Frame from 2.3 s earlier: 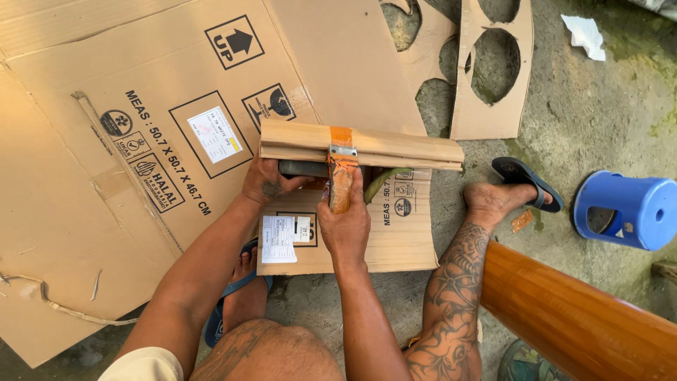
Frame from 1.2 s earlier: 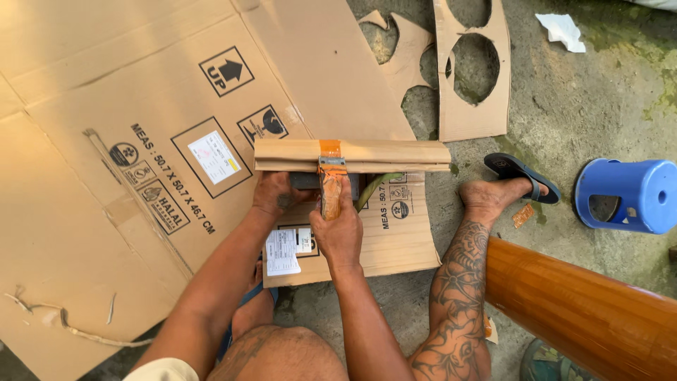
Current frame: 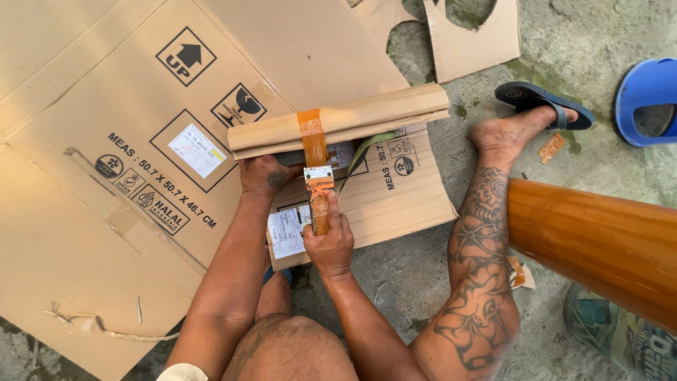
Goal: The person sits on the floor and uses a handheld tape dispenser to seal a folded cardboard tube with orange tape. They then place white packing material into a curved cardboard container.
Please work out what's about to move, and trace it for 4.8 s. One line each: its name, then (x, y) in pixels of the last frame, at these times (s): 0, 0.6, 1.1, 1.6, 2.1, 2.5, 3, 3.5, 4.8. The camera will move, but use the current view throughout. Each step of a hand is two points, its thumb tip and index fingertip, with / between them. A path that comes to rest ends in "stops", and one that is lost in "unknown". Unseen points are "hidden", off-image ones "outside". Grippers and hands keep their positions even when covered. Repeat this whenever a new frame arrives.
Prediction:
orange tape dispenser: (319, 197) (319, 190) (320, 190) (320, 189) (318, 192) (324, 220) (320, 203) stops
left hand: (311, 159)/(279, 133) (310, 161)/(277, 135) (307, 169)/(280, 135) (291, 181)/(298, 168) (295, 169)/(323, 155) (297, 172)/(317, 153) (323, 164)/(319, 156) (321, 156)/(323, 152) (320, 154)/(322, 149)
right hand: (313, 224)/(334, 192) (315, 217)/(334, 186) (316, 215)/(334, 188) (314, 216)/(333, 188) (312, 219)/(331, 188) (316, 248)/(337, 214) (311, 228)/(332, 190) (313, 233)/(336, 194) (306, 230)/(332, 192)

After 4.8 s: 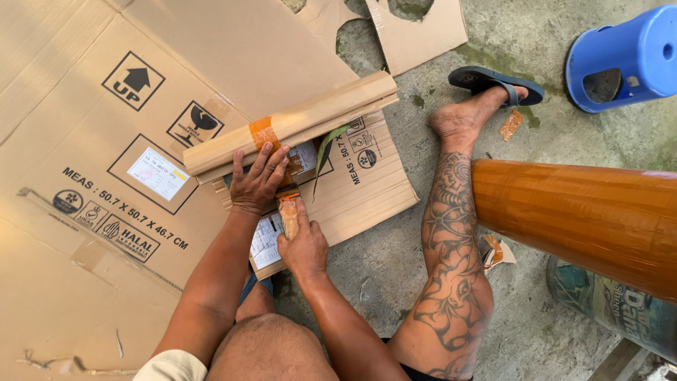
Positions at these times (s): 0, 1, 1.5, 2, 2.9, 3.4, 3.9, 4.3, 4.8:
orange tape dispenser: (290, 213) (292, 211) (292, 205) (292, 197) (293, 196) (299, 221) (307, 218) (308, 243) (333, 298)
curved cardboard wrap: (309, 164) (309, 163) (309, 161) (311, 165) (306, 166) (310, 169) (314, 167) (322, 172) (320, 173)
left hand: (283, 160)/(284, 156) (287, 159)/(286, 156) (287, 160)/(288, 155) (272, 180)/(286, 164) (269, 204)/(287, 173) (280, 202)/(291, 172) (286, 193)/(291, 179) (297, 202)/(293, 179) (300, 208)/(303, 185)
right hand: (281, 238)/(302, 197) (285, 237)/(304, 196) (284, 228)/(303, 187) (285, 219)/(303, 181) (287, 218)/(304, 179) (299, 246)/(312, 203) (289, 208)/(297, 205) (292, 235)/(296, 241) (344, 330)/(330, 282)

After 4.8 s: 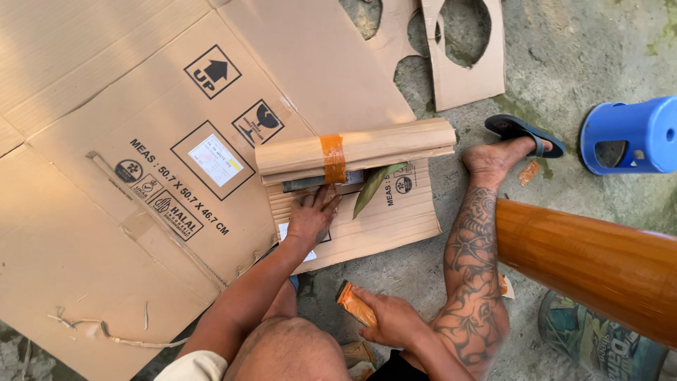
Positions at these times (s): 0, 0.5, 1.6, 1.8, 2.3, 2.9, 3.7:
orange tape dispenser: (357, 304) (360, 300) (348, 314) stops
curved cardboard wrap: (358, 185) (358, 185) (357, 194) (356, 193) (371, 197) (407, 158) (416, 163)
potted plant with dark green leaf: (353, 179) (353, 179) (353, 179) (353, 179) (351, 179) (374, 183) (393, 214)
left hand: (332, 215)/(338, 194) (320, 242)/(315, 221) (243, 168)/(216, 112) (289, 165)/(288, 104) (325, 190)/(326, 122) (334, 215)/(296, 172) (339, 206)/(323, 179)
right hand: (365, 335)/(355, 288) (366, 333)/(371, 282) (357, 266)/(361, 255) (367, 246)/(364, 246) (372, 238)/(369, 235) (450, 227)/(447, 225) (474, 258)/(480, 253)

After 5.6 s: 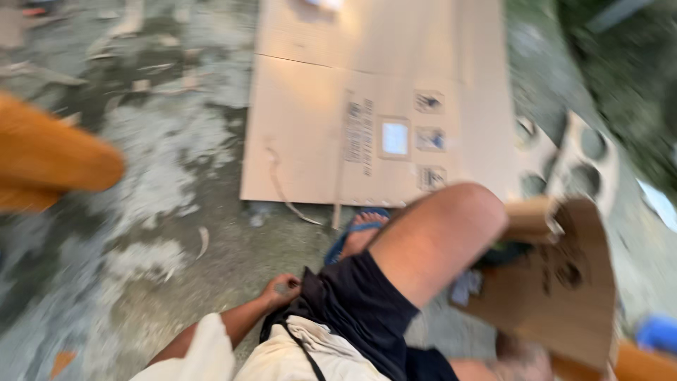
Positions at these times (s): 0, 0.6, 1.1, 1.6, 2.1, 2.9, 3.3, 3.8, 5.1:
curved cardboard wrap: (550, 280) (550, 280) (550, 280) (550, 280) (550, 280) (550, 280) (550, 280) (550, 280) (495, 249)
white stuffing wad: (323, 4) (323, 4) (323, 4) (323, 4) (323, 4) outside (335, 34) (420, 137) (460, 270)
left hand: (308, 281)/(306, 276) (319, 237)/(317, 235) (305, 220)/(303, 216) (290, 164)/(279, 146) (312, 119)/(265, 97) (321, 134)/(269, 117) (321, 133)/(269, 113) (311, 113)/(264, 99) (511, 241)/(530, 250)
right hand: (606, 348)/outside outside outside outside/(566, 343) (429, 202)/(427, 184) (299, 11)/outside (337, 36)/(337, 28) (416, 142)/(420, 133) (471, 264)/(473, 260)

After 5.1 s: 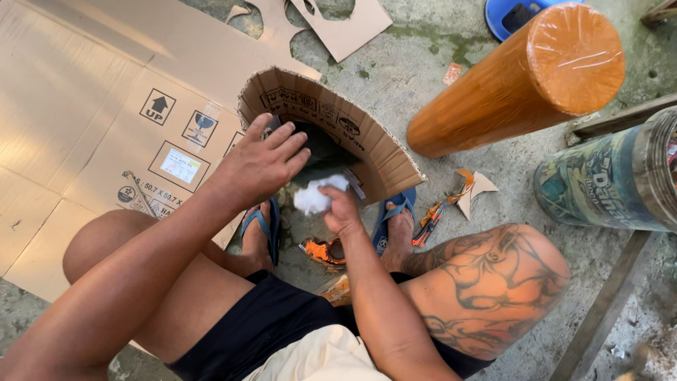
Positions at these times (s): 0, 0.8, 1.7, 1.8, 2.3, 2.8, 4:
curved cardboard wrap: (333, 132) (309, 120) (306, 129) (307, 127) (300, 139) (305, 134) (315, 136)
potted plant with dark green leaf: (323, 157) (318, 139) (307, 139) (308, 138) (305, 150) (306, 142) (310, 155)
white stuffing wad: (319, 195) (321, 175) (298, 162) (299, 162) (288, 159) (304, 152) hidden
left hand: (282, 164)/(301, 150) (292, 144)/(295, 140) (282, 139)/(284, 128) (281, 141)/(283, 129) (273, 147)/(277, 137) (274, 142)/(278, 133) (277, 151)/(278, 139)
right hand: (318, 182)/(318, 175) (325, 174)/(332, 156) (285, 163)/(286, 156) (286, 163)/(287, 159) (278, 175)/(277, 170) (270, 165)/(256, 158) (286, 166)/(284, 163)

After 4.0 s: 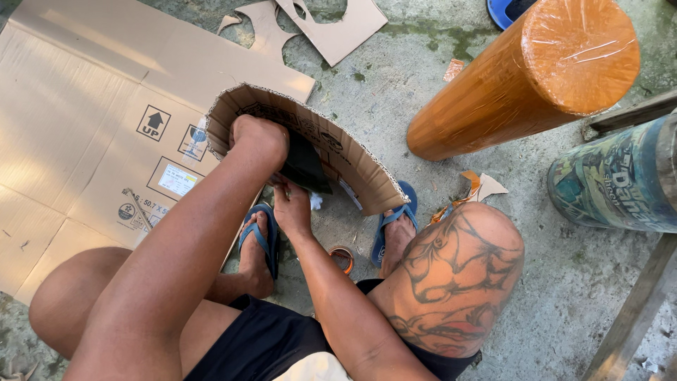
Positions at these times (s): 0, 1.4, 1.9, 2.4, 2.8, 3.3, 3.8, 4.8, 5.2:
potted plant with dark green leaf: (303, 165) (300, 167) (297, 181) (300, 182) (300, 168) (310, 164) (301, 163) (294, 147) (279, 149)
small white stuffing tuft: (316, 201) (304, 244) (264, 134) (260, 137) (246, 143) stops
left hand: (265, 165)/(266, 152) (290, 242)/(293, 187) (295, 245)/(304, 190) (296, 240)/(299, 183) (287, 241)/(300, 187) (228, 157)/(188, 115) (237, 108)/(233, 96) (229, 112)/(230, 102) (220, 123)/(195, 104)
right hand: (275, 179)/(275, 175) (321, 237)/(319, 232) (290, 146)/(290, 134) (289, 145)/(285, 132) (314, 250)/(317, 251) (318, 182)/(308, 176) (276, 185)/(303, 158) (288, 155)/(290, 145) (296, 144)/(283, 124)

